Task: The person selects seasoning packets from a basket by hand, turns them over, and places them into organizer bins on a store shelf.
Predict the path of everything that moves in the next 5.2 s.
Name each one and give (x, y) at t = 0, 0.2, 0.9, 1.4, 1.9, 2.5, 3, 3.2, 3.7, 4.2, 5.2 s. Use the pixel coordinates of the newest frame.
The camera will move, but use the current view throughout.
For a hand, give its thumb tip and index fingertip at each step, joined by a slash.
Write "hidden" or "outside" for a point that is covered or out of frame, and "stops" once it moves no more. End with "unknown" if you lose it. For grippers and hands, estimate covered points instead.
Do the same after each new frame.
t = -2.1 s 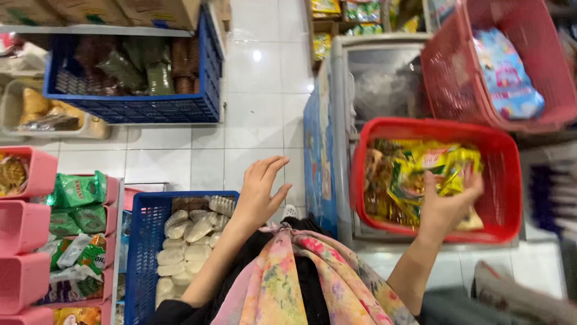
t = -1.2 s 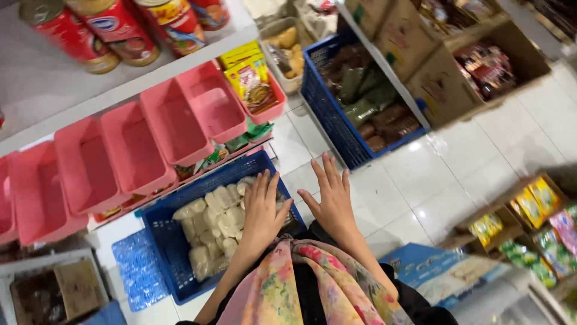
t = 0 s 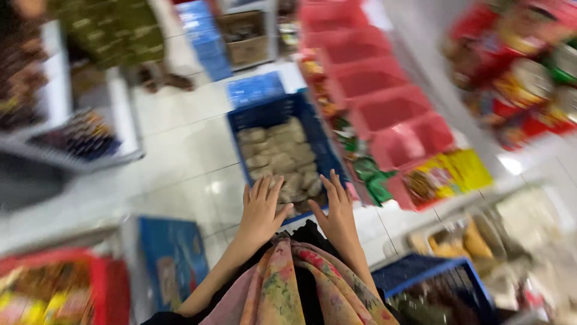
yellow-green Racik Kare seasoning packet: hidden hidden hidden hidden (111, 255) (80, 286) (201, 235) (231, 229) (320, 210) (346, 194) (478, 39)
left hand: (290, 206)/(280, 178) (237, 236)/(219, 213) outside/(68, 322) (102, 278)/(85, 267) (97, 280)/(86, 274) (87, 293)/(26, 291) (193, 255)/(217, 249) (216, 233)/(240, 230) (305, 203)/(327, 207) (339, 192)/(347, 195) outside
right hand: (310, 202)/(324, 177) (259, 223)/(264, 195) (111, 312)/(93, 294) (112, 256)/(106, 256) (108, 239)/(121, 231) (97, 286)/(102, 280) (172, 265)/(171, 228) (225, 239)/(245, 204) (337, 224)/(361, 195) (366, 201)/(372, 183) (462, 71)/(486, 51)

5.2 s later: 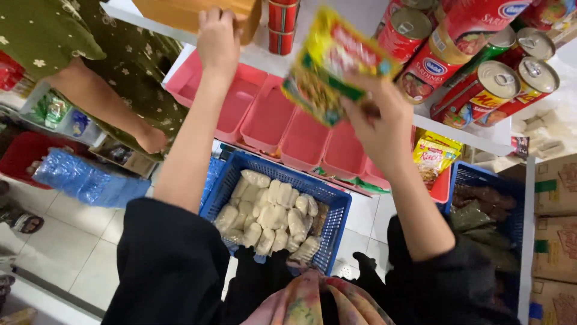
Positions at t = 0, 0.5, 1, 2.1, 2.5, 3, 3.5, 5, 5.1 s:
yellow-green Racik Kare seasoning packet: (335, 68) outside hidden hidden hidden hidden hidden hidden hidden
left hand: (238, 30)/(233, 18) (250, 23)/outside (245, 18)/outside outside outside outside outside outside outside
right hand: (345, 100)/(351, 76) outside outside outside outside outside outside outside outside

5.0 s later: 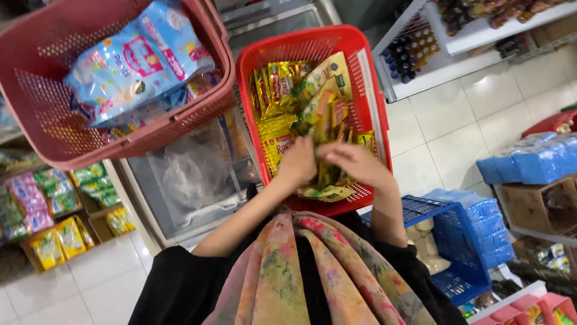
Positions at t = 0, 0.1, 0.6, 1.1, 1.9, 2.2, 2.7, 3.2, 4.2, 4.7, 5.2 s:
yellow Racik Sayur Lodeh seasoning packet: (279, 149) (279, 149) (279, 149) (293, 171) (346, 220) (379, 261) outside outside outside outside outside
bunch of yellow seasoning packets: (329, 135) (336, 151) (349, 145) (348, 144) (368, 172) stops
cream and green seasoning packets: (325, 86) (325, 86) (320, 108) (323, 110) (345, 123) stops
left hand: (319, 159)/(308, 140) (328, 177)/(325, 154) (317, 192)/(326, 184) (299, 177)/(289, 170) (317, 205)/(334, 212) (332, 248)/(347, 228) (375, 291)/(384, 291) outside outside outside (383, 287)/(399, 279)
right hand: (327, 156)/(317, 150) (343, 134)/(336, 126) (289, 161)/(266, 132) (333, 190)/(325, 188) (324, 234)/(355, 211) (314, 252)/(345, 230) outside/(434, 317) outside outside outside (418, 294)/(432, 279)

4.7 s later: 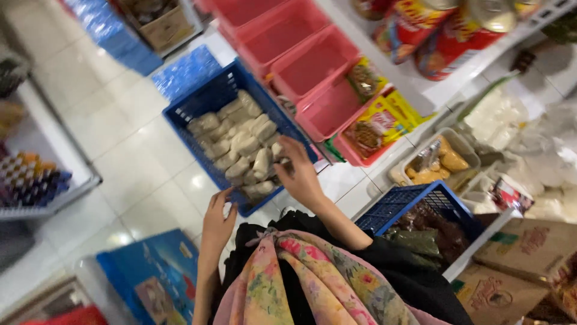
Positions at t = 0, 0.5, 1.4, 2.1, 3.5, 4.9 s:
left hand: (236, 203)/(232, 187) outside/(158, 313) outside outside outside outside
right hand: (277, 168)/(279, 141) (167, 298)/(146, 291) outside outside outside outside

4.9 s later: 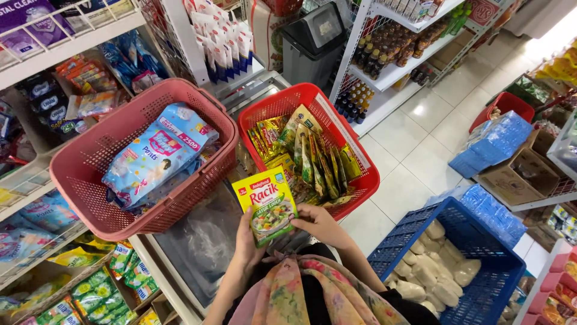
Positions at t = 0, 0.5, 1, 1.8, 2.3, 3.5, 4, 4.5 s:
yellow Racik Sayur Lodeh seasoning packet: (267, 206) (287, 191) (287, 193) (278, 206) (281, 204) outside outside outside
left hand: (249, 209)/(268, 202) (269, 217)/(271, 208) (266, 217)/(271, 209) (267, 228)/(269, 219) (265, 226)/(262, 213) (446, 316)/(452, 309) outside outside
right hand: (293, 221)/(286, 214) (306, 211)/(302, 213) (307, 214)/(305, 219) (305, 216)/(300, 217) (301, 223)/(298, 218) outside outside outside

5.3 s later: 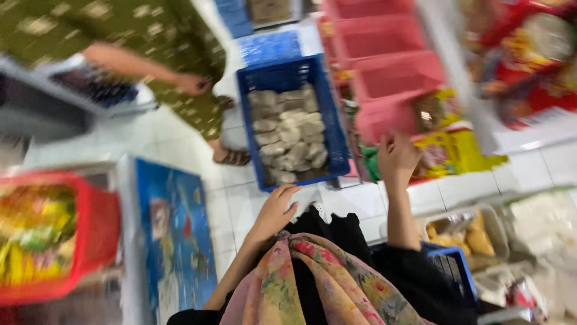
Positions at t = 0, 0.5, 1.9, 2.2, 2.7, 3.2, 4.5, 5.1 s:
yellow Racik Sayur Lodeh seasoning packet: hidden (21, 245) (32, 293) outside outside outside (350, 241) (410, 192)
left hand: (297, 204)/(300, 187) (161, 277)/(155, 264) outside outside outside outside (319, 244)/(327, 231) (379, 187)/(382, 175)
right hand: (383, 139)/(389, 134) (175, 245)/(168, 240) (35, 285)/(20, 293) outside outside outside (361, 260)/(364, 244) (398, 214)/(433, 204)

